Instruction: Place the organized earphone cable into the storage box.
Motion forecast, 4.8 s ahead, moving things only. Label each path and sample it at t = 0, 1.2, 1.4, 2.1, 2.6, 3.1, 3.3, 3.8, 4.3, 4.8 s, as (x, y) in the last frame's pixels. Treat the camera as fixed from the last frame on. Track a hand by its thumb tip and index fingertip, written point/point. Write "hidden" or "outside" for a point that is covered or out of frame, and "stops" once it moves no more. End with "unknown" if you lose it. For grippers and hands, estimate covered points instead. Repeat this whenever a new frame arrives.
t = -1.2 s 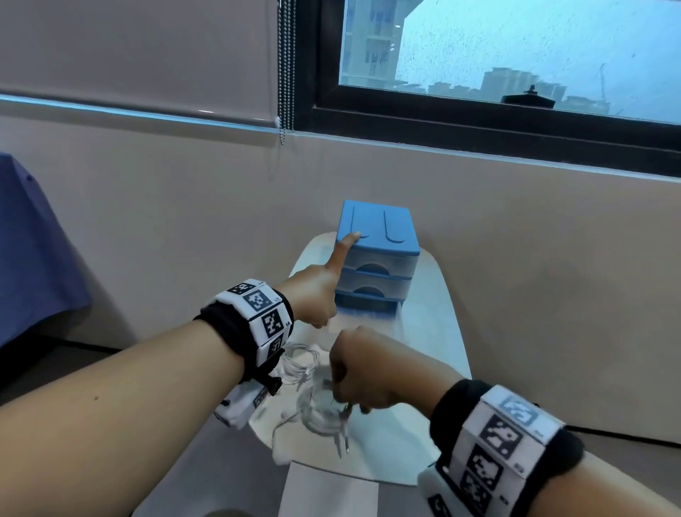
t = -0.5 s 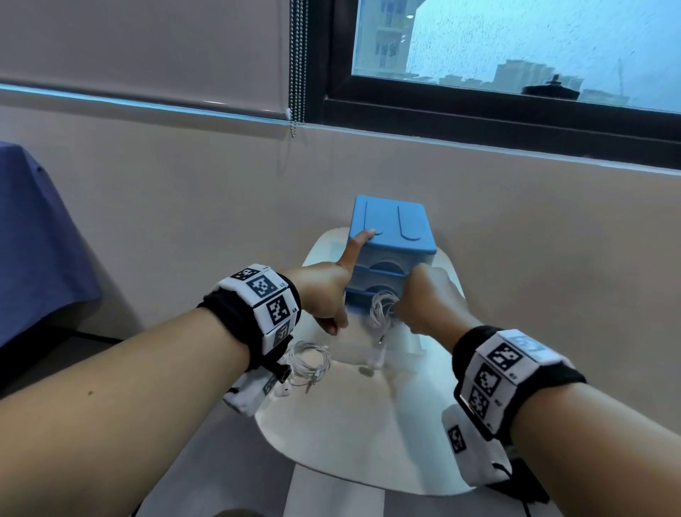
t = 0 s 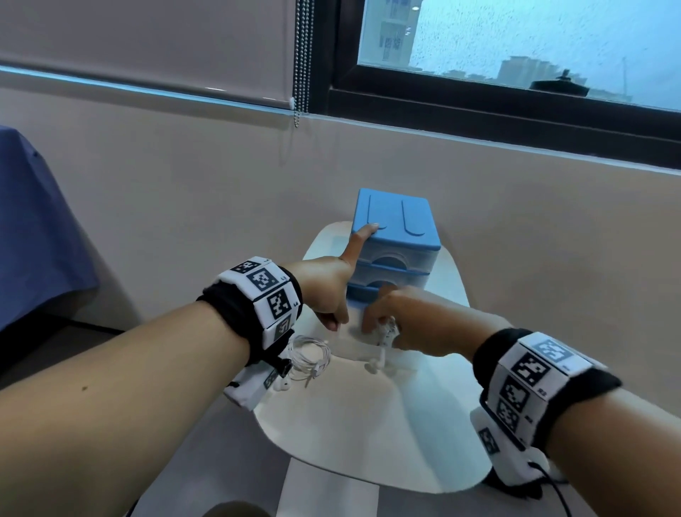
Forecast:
coiled white earphones: (385, 336) (392, 327) (389, 321) hidden hidden (406, 322) stops
coiled white earphones: (306, 358) (306, 358) (306, 358) (306, 358) (306, 358) (315, 377) (327, 379) (340, 403) (394, 246) (385, 320)
left hand: (344, 315)/(374, 221) (344, 316)/(374, 222) (345, 315)/(374, 220) (344, 316)/(373, 222) (343, 315)/(372, 221) (343, 307)/(373, 221) (342, 305)/(373, 220) (348, 308)/(367, 217) (352, 312)/(360, 223) (348, 314)/(367, 221)
right hand: (392, 337)/(366, 333) (381, 337)/(383, 338) (388, 303)/(388, 309) (368, 298)/(369, 306) (376, 309)/(363, 320) (333, 361)/(335, 374) (352, 362)/(346, 363) (359, 377)/(357, 368) (430, 237)/(426, 235) (416, 311)/(411, 314)

